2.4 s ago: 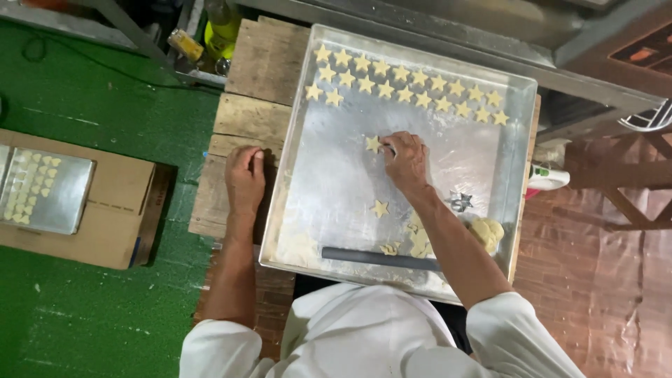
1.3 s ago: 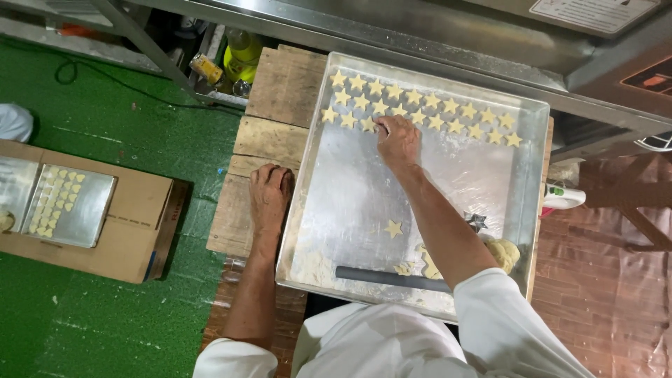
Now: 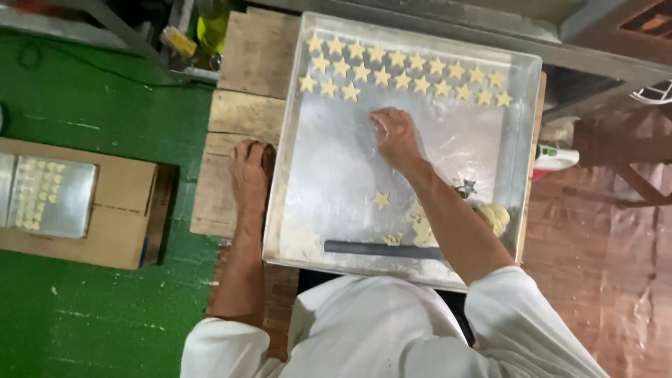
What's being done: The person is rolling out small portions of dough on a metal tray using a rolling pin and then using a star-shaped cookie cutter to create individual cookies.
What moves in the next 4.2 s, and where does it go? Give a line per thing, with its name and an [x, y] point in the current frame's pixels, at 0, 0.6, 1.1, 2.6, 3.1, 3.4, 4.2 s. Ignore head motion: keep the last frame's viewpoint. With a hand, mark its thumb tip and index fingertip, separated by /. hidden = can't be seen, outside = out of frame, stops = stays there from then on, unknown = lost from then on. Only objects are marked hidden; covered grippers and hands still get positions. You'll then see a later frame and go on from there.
star-shaped dough cookie: [381, 200] [381, 200] [377, 206] [369, 95] stops
right hand: [379, 123]/[371, 119] [389, 205]/[384, 193] [384, 205]/[386, 197] [379, 101]/[378, 95] [379, 98]/[376, 94] [378, 97]/[378, 93] [396, 144]/[389, 128]

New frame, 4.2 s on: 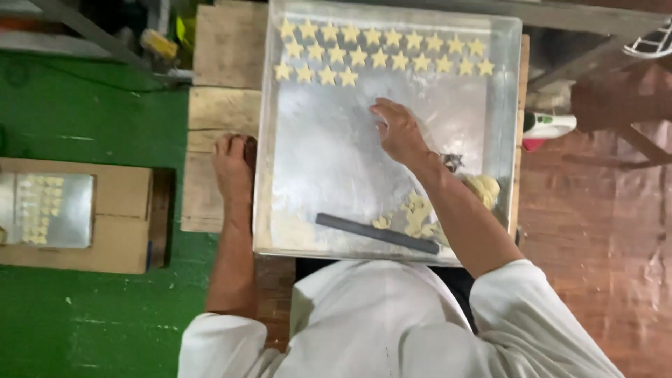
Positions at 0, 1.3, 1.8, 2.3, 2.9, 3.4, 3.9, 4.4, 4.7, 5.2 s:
dark gray rolling pin: [377, 233] [337, 203] [329, 177] stops
pile of dough scraps: [418, 216] [437, 218] [466, 236] [491, 234] [488, 220] [481, 233] [480, 234] [479, 241] stops
small lump of dough: hidden hidden hidden hidden hidden hidden hidden [498, 244] [525, 224] [426, 198]
left hand: [247, 142]/[246, 140] [324, 213]/[330, 204] [385, 214]/[386, 207] [432, 226]/[436, 226] [463, 237]/[456, 237] [458, 235]/[453, 236] [458, 234]/[459, 235] [448, 235]/[454, 238] [454, 232]/[440, 240] [410, 180]/[440, 173]
right hand: [379, 125]/[370, 110] [414, 233]/[407, 210] [416, 194]/[408, 190] [469, 240]/[468, 221] [465, 233]/[462, 225] [466, 247]/[463, 224] [467, 237]/[462, 224] [492, 248]/[482, 238] [523, 225]/[532, 209] [427, 204]/[432, 169]

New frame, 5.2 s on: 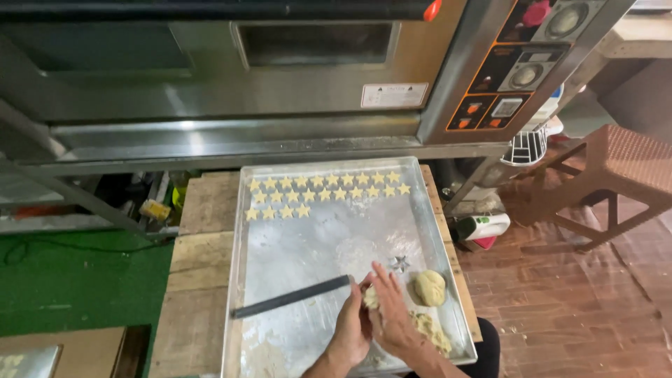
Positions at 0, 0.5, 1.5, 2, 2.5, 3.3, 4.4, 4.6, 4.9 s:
small lump of dough: [372, 297] [368, 305] [375, 304] [378, 297] [387, 307] [364, 303] [372, 294] [374, 299] [372, 301]
left hand: [351, 281]/[380, 274] [364, 294]/[367, 297] [371, 282]/[375, 293] [366, 286]/[359, 250] [398, 320]/[388, 305] [354, 294]/[355, 279] [355, 293]/[365, 298] [357, 300]/[364, 317] [367, 309]/[358, 280]
right hand: [375, 302]/[369, 270] [377, 268]/[358, 254] [394, 270]/[372, 262] [397, 271]/[374, 293] [407, 270]/[382, 255] [364, 316]/[372, 277] [379, 310]/[381, 276] [365, 314]/[385, 274] [370, 309]/[375, 288]

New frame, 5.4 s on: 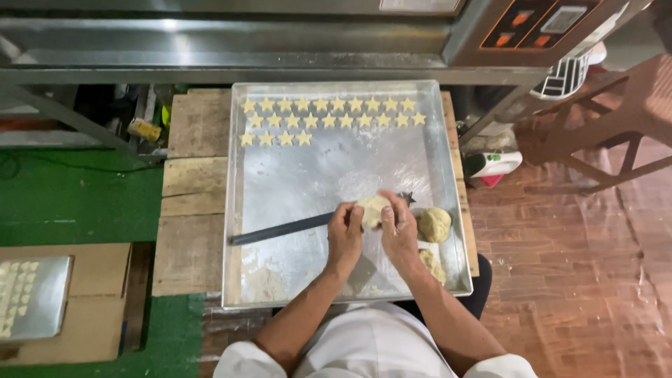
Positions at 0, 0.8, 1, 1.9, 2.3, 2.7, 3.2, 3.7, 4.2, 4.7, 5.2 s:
small lump of dough: [373, 211] [374, 218] [372, 215] [362, 230] [375, 238] [386, 230] [375, 221] [366, 237] [368, 226] [377, 227] [380, 223]
left hand: [359, 206]/[366, 210] [366, 212]/[367, 213] [366, 211]/[363, 192] [352, 198]/[364, 221] [339, 208]/[366, 207] [384, 232]/[383, 218] [370, 225]/[365, 207] [353, 224]/[362, 218] [360, 227]/[365, 210] [366, 217]/[376, 220] [374, 222]/[374, 218]
right hand: [387, 203]/[381, 192] [391, 209]/[389, 207] [393, 206]/[384, 205] [365, 241]/[368, 231] [367, 253]/[381, 228] [394, 233]/[393, 225] [372, 239]/[385, 208] [365, 247]/[364, 220] [375, 236]/[374, 229] [382, 232]/[387, 214] [380, 237]/[389, 204]

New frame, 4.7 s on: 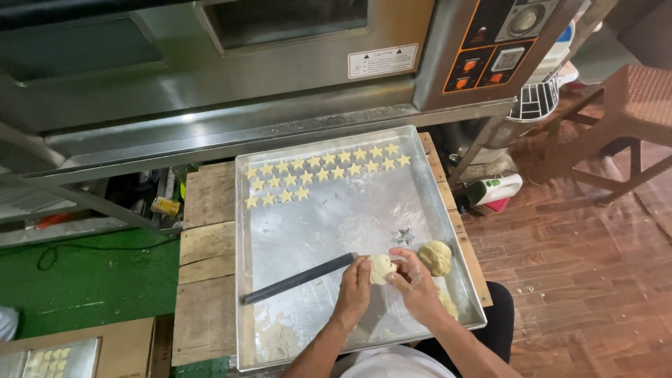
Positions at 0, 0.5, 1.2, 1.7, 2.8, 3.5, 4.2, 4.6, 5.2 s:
small lump of dough: [380, 269] [381, 265] [375, 250] [372, 269] [372, 283] [375, 286] [373, 267] [379, 270] [377, 261]
left hand: [367, 261]/[378, 262] [374, 264]/[375, 261] [367, 255]/[374, 262] [355, 260]/[369, 269] [373, 273]/[371, 274] [340, 266]/[370, 266] [353, 259]/[367, 266] [363, 255]/[370, 268] [375, 269]/[372, 251]
right hand: [386, 273]/[388, 255] [383, 278]/[388, 245] [387, 262]/[389, 233] [379, 269]/[379, 262] [382, 295]/[381, 290] [371, 306]/[374, 275] [365, 278]/[375, 240] [384, 269]/[385, 285] [386, 264]/[384, 247]

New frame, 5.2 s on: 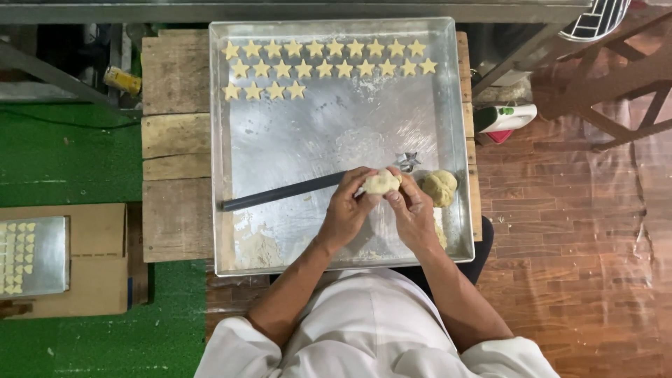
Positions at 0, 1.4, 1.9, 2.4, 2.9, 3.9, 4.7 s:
small lump of dough: [380, 184] [371, 199] [370, 187] [380, 186] [372, 206] [371, 179] [378, 184]
left hand: [377, 193]/[376, 172] [368, 175]/[373, 191] [355, 185]/[362, 163] [377, 189]/[382, 173] [367, 175]/[373, 206] [352, 178]/[367, 182] [363, 184]/[368, 158]
right hand: [390, 189]/[390, 168] [366, 208]/[373, 222] [371, 193]/[375, 213] [368, 197]/[388, 212] [350, 229]/[375, 182] [371, 190]/[387, 158] [392, 182]/[378, 182]

